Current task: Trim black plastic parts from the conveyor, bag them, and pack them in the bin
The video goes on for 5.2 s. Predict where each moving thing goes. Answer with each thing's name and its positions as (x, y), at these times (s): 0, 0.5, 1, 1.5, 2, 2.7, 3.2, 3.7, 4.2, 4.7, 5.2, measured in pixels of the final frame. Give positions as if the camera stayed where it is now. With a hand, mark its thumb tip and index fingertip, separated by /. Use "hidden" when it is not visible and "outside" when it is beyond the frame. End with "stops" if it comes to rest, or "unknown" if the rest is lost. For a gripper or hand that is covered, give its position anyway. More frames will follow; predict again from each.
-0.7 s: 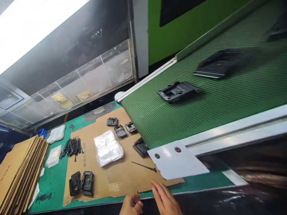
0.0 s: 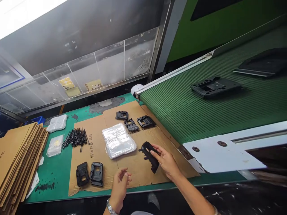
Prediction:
black plastic part: (150, 156) (127, 179) (119, 183) (126, 191) (135, 205) outside outside outside outside (130, 191) (133, 205)
thin black trimming tool: (153, 160) (150, 159) (143, 180) (135, 180) (141, 188) (135, 180) (143, 200) (147, 209) outside (137, 214) (136, 200)
left hand: (128, 172)/(127, 169) (125, 176)/(128, 175) (117, 182)/(117, 179) (126, 188)/(128, 192) (133, 198)/(131, 187) (134, 207)/(127, 184) outside/(139, 201) (130, 210)/(128, 195) (130, 207)/(129, 194) (119, 171)/(129, 173) (124, 181)/(124, 175)
right hand: (150, 150)/(149, 145) (152, 158)/(149, 154) (146, 181)/(141, 180) (141, 181)/(144, 190) (146, 196)/(150, 210) (143, 184)/(151, 197) (147, 201)/outside (159, 210)/outside outside outside/(145, 211) (143, 198)/(150, 212)

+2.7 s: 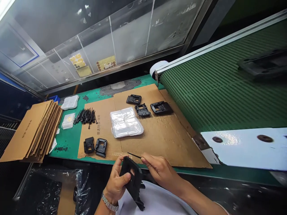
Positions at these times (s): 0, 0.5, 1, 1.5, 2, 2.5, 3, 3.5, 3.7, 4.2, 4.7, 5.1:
black plastic part: (133, 181) (139, 193) (131, 186) (130, 184) (129, 161) (130, 173) (129, 172) (130, 176) (129, 176) (118, 167) (125, 170) (129, 157)
thin black trimming tool: (136, 156) (140, 171) (143, 178) (145, 193) (132, 179) (134, 169) (135, 165) (135, 166) (134, 171) (156, 145) (170, 146) (170, 146)
left hand: (130, 173)/(127, 157) (133, 179)/(136, 171) (126, 175)/(127, 165) (126, 172)/(128, 164) (121, 146)/(131, 149) (125, 154)/(126, 150) (124, 155)/(121, 146) (125, 155)/(125, 148) (125, 156)/(125, 149) (119, 155)/(129, 150) (129, 157)/(138, 157) (126, 152)/(130, 156)
right hand: (143, 159)/(149, 170) (143, 171)/(150, 185) (154, 179)/(153, 189) (152, 190)/(151, 199) (138, 183)/(139, 178) (140, 168)/(145, 180) (137, 163)/(144, 175) (141, 166)/(147, 177) (138, 174)/(147, 186) (163, 150)/(158, 150) (143, 145)/(137, 145) (132, 145)/(132, 149)

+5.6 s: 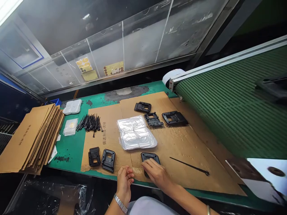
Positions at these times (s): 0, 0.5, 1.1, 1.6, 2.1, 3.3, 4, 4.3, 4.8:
black plastic part: (151, 161) (154, 167) (154, 167) (154, 167) (154, 167) (154, 167) (154, 167) (152, 165) (157, 192)
clear plastic bag: hidden hidden (136, 137) (135, 136) (132, 138) (175, 164) (151, 169) (137, 162) (150, 162)
left hand: (128, 166)/(128, 167) (126, 156)/(125, 155) (126, 138)/(125, 134) (129, 140)/(132, 140) (128, 135)/(130, 135) (174, 180)/(168, 176) (148, 172)/(143, 162) (127, 159)/(129, 155) (139, 167)/(142, 164)
right hand: (144, 165)/(142, 168) (128, 142)/(128, 143) (126, 138)/(129, 140) (128, 127)/(131, 130) (128, 127)/(129, 131) (160, 174)/(168, 177) (154, 176)/(157, 178) (158, 171)/(160, 170) (174, 203)/(170, 202)

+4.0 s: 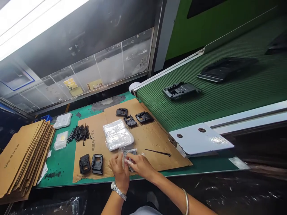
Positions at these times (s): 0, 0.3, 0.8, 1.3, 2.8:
black plastic part: (132, 159) (133, 159) (136, 180) (137, 179) (122, 155)
clear plastic bag: (125, 157) (119, 157) (129, 156) (130, 162) (128, 168)
left hand: (124, 160)/(121, 153) (111, 156)/(113, 153) (121, 162)/(124, 159) (125, 163)/(127, 161) (118, 148)/(120, 149)
right hand: (127, 161)/(129, 162) (134, 160)/(136, 160) (142, 179)/(143, 181) (136, 179)/(138, 177) (142, 170)/(138, 171)

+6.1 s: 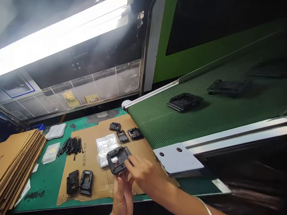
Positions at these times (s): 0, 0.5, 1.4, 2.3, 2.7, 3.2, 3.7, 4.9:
thin black trimming tool: (144, 170) (140, 170) (113, 174) (100, 187) (107, 169) (113, 188) outside (110, 193)
black plastic part: (119, 160) (106, 180) (108, 190) (96, 185) (102, 193) (113, 214) (109, 211) (112, 199)
left hand: (118, 174)/(120, 167) (105, 179)/(103, 177) (106, 187)/(107, 184) (94, 178)/(96, 166) (98, 183)/(101, 170) (105, 200)/(114, 191) (101, 194)/(106, 185) (108, 175)/(110, 175)
right hand: (130, 162)/(129, 167) (143, 169)/(144, 175) (115, 173)/(120, 185) (102, 185)/(105, 197) (110, 171)/(114, 182) (113, 187)/(122, 201) (125, 209)/outside (114, 190)/(122, 200)

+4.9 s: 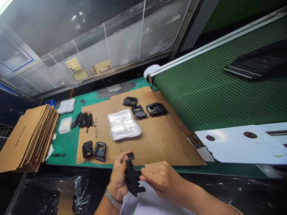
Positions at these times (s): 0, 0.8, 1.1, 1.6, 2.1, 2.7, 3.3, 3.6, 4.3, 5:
thin black trimming tool: (135, 175) (137, 145) (151, 137) (162, 140) stops
black plastic part: (133, 175) (128, 178) (123, 169) (129, 159) (137, 149) (140, 151) (140, 151) (140, 151) (140, 151) (138, 147)
clear plastic bag: hidden hidden hidden hidden hidden (122, 129) (125, 136) (127, 136) (130, 141) (123, 146)
left hand: (129, 155)/(130, 153) (126, 154)/(133, 150) (123, 156)/(133, 152) (128, 153)/(128, 152) (120, 161)/(120, 158) (111, 148)/(109, 144) (118, 131)/(120, 134) (119, 130)/(121, 129) (125, 139)/(120, 143) (117, 148)/(120, 146)
right hand: (141, 174)/(149, 182) (142, 148)/(146, 157) (157, 141)/(157, 144) (139, 167)/(135, 151) (135, 141)/(134, 141) (117, 126)/(117, 128) (125, 137)/(130, 141) (132, 136)/(138, 143) (135, 135)/(140, 140) (136, 150)/(137, 145)

